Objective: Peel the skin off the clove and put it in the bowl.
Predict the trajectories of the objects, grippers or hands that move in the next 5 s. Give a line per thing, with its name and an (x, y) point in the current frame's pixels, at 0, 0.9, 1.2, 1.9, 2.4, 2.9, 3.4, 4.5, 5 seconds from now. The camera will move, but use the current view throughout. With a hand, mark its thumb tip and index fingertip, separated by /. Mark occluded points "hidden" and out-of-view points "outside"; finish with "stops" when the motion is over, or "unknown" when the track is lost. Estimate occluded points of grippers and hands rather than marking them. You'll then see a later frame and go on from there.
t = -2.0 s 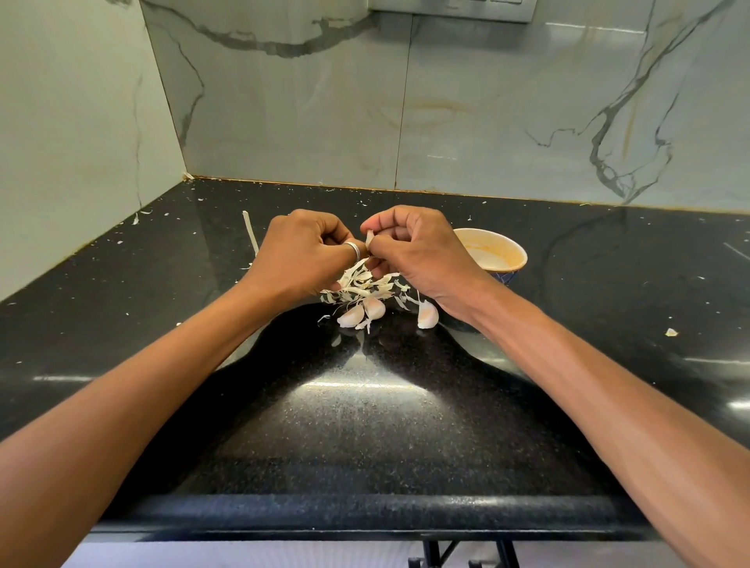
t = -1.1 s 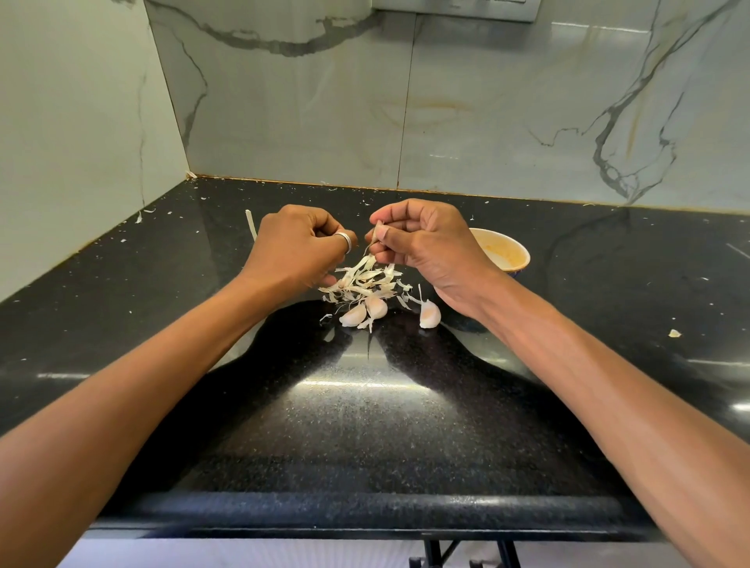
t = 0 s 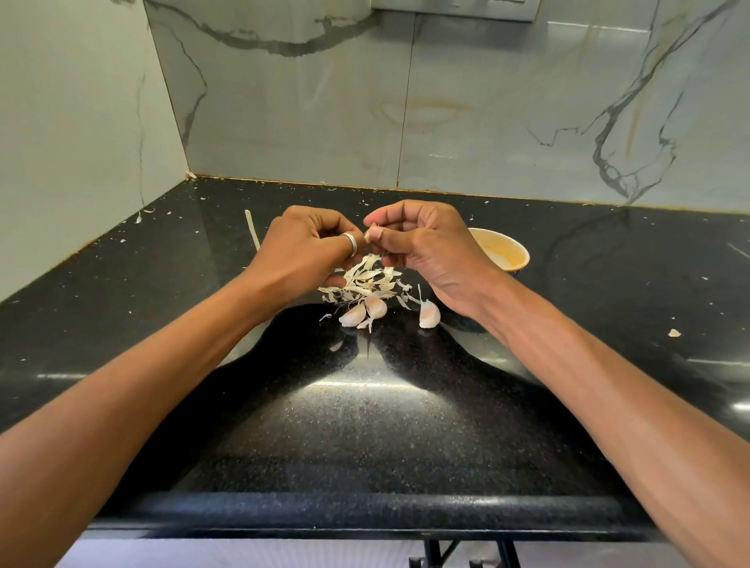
small slender garlic clove: (371, 235) (378, 230) (374, 234) (366, 236) (365, 237) (365, 235) (365, 230) (387, 218) (371, 228)
left hand: (356, 240)/(365, 249) (357, 226)/(361, 227) (369, 233)/(367, 225) (366, 236)/(361, 229) (363, 236)/(358, 230) (363, 235)/(360, 232) (370, 232)/(360, 233) (357, 250)/(364, 239) (370, 231)/(362, 232)
right hand: (370, 238)/(368, 226) (377, 234)/(369, 222) (375, 243)/(375, 221) (372, 245)/(370, 231) (371, 247)/(369, 234) (370, 243)/(369, 231) (368, 238)/(366, 223) (388, 225)/(385, 211) (376, 228)/(371, 222)

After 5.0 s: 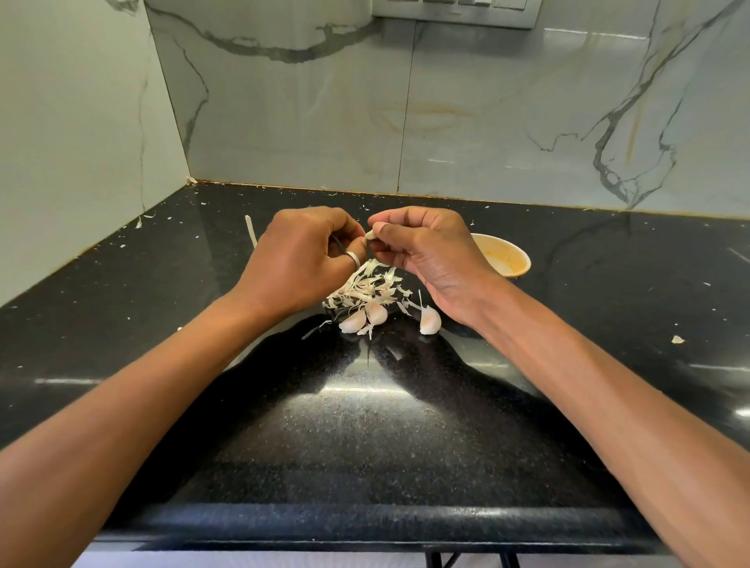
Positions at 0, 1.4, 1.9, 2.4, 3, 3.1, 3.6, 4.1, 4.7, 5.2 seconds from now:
small slender garlic clove: (371, 234) (368, 234) (368, 227) (363, 226) (367, 228) (367, 230) (364, 230) (361, 232) (361, 234) (381, 218)
left hand: (371, 237)/(362, 238) (353, 236)/(360, 244) (353, 226)/(360, 230) (357, 224)/(366, 236) (360, 233)/(360, 221) (361, 233)/(355, 216) (352, 231)/(337, 211) (346, 233)/(336, 216) (352, 235)/(342, 221) (338, 222)/(332, 208)
right hand: (377, 234)/(372, 227) (378, 241)/(367, 233) (377, 234)/(372, 227) (371, 233)/(366, 230) (374, 236)/(368, 225) (374, 236)/(367, 227) (372, 239)/(370, 230) (367, 240)/(364, 233) (367, 242)/(365, 241) (384, 216)/(377, 217)

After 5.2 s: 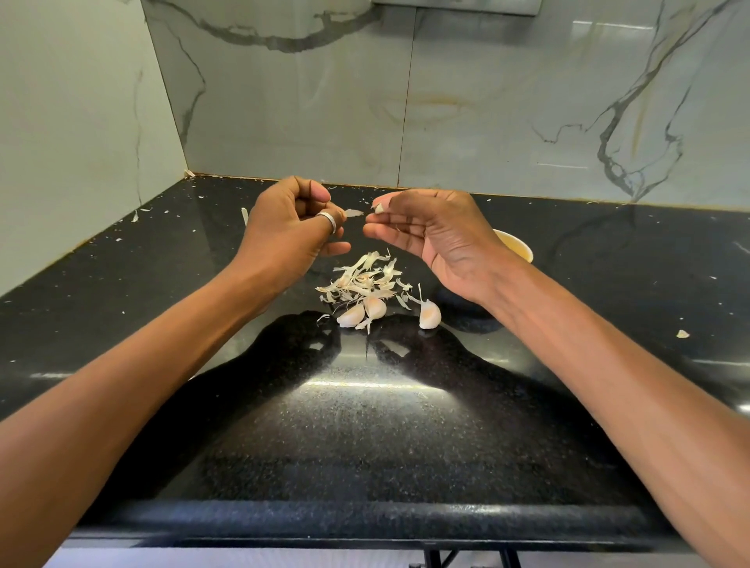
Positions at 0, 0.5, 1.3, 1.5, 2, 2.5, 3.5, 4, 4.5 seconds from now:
small slender garlic clove: (380, 210) (376, 217) (366, 221) (375, 221) (392, 209) (445, 213) (352, 213) (359, 216) (380, 221)
left hand: (336, 215)/(329, 200) (374, 222)/(364, 214) (362, 218)/(357, 224) (358, 213)/(348, 226) (356, 243)/(355, 236) (365, 250)/(356, 237) (358, 222)/(355, 220) (366, 228)/(362, 223) (365, 236)/(376, 228)
right hand: (382, 208)/(376, 209) (381, 218)/(370, 219) (372, 231)/(365, 222) (374, 227)/(375, 214) (387, 216)/(390, 204) (451, 208)/(447, 203) (399, 219)/(386, 208) (387, 212)/(382, 205) (384, 221)/(384, 221)

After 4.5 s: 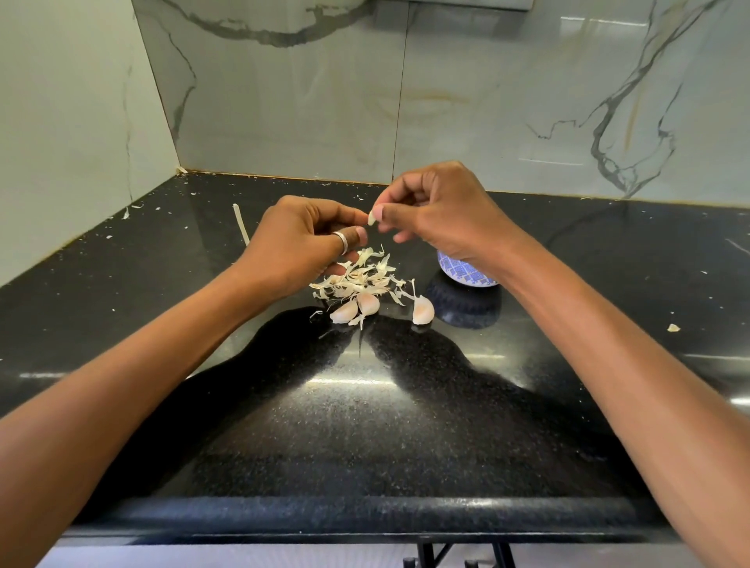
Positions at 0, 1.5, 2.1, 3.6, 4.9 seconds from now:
left hand: (357, 232)/(369, 223) (303, 225)/(320, 225) (305, 224)/(316, 226) (343, 227)/(342, 215) (360, 227)/(352, 233)
right hand: (377, 216)/(377, 217) (413, 199)/(410, 200) (348, 272)/(328, 276) (354, 257)/(355, 236) (354, 230)/(362, 244)

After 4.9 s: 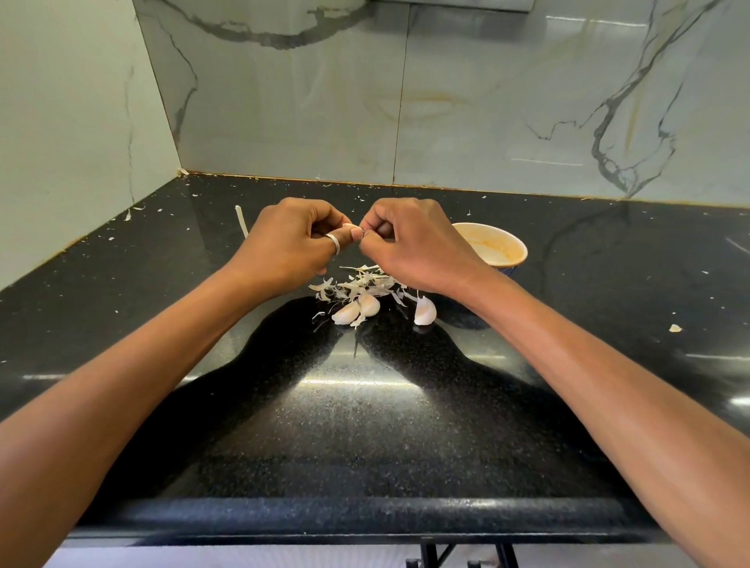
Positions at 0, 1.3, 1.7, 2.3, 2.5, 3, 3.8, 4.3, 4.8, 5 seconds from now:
pinkish garlic clove with papery skin: (354, 231) (350, 222) (353, 215) (360, 228) (360, 230) (359, 236) (362, 240) (362, 244) (362, 235) (360, 218)
left hand: (362, 229)/(354, 234) (355, 227)/(358, 221) (359, 219)/(360, 211) (354, 234)/(367, 222) (355, 241)/(364, 231) (361, 246)/(368, 235) (363, 252)/(370, 241) (363, 255)/(370, 242) (362, 246)/(370, 235) (362, 231)/(369, 216)
right hand: (356, 232)/(364, 245) (364, 229)/(355, 225) (360, 230)/(356, 220) (365, 223)/(359, 239) (367, 225)/(360, 241) (367, 230)/(362, 245) (371, 235)/(364, 248) (371, 239)/(364, 254) (373, 235)/(366, 244) (373, 223)/(364, 231)

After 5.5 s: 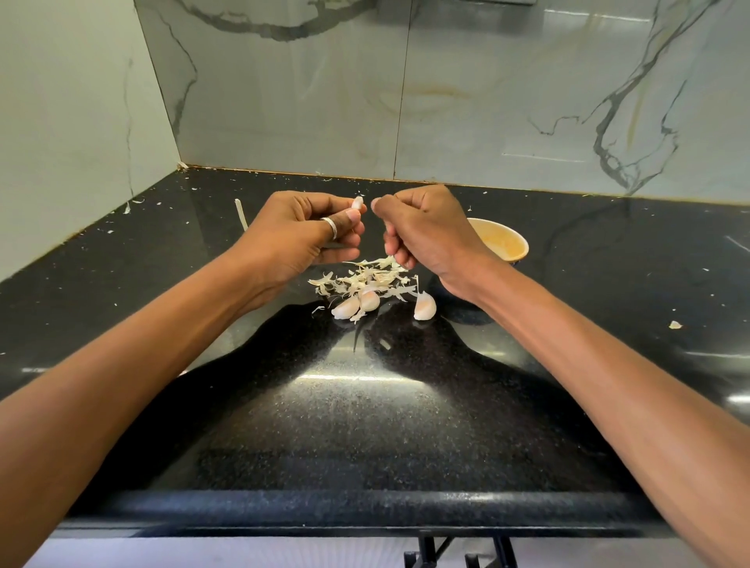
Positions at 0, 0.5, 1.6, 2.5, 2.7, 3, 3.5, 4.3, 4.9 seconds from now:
pinkish garlic clove with papery skin: (357, 205) (359, 199) (355, 226) (364, 213) (371, 207) (362, 216) (358, 221) (355, 228) (352, 224)
left hand: (356, 216)/(366, 212) (361, 212)/(370, 224) (346, 218)/(353, 230) (343, 213)/(350, 222) (336, 213)/(347, 223) (341, 215)/(348, 216) (346, 209)/(350, 213) (347, 228)/(353, 235) (342, 221)/(350, 231)
right hand: (381, 210)/(386, 238) (360, 208)/(353, 200) (361, 230)/(363, 240) (367, 213)/(358, 219) (372, 205)/(365, 210) (365, 216)/(357, 224) (362, 221)/(354, 230) (359, 233)/(359, 249) (358, 229)/(352, 242)

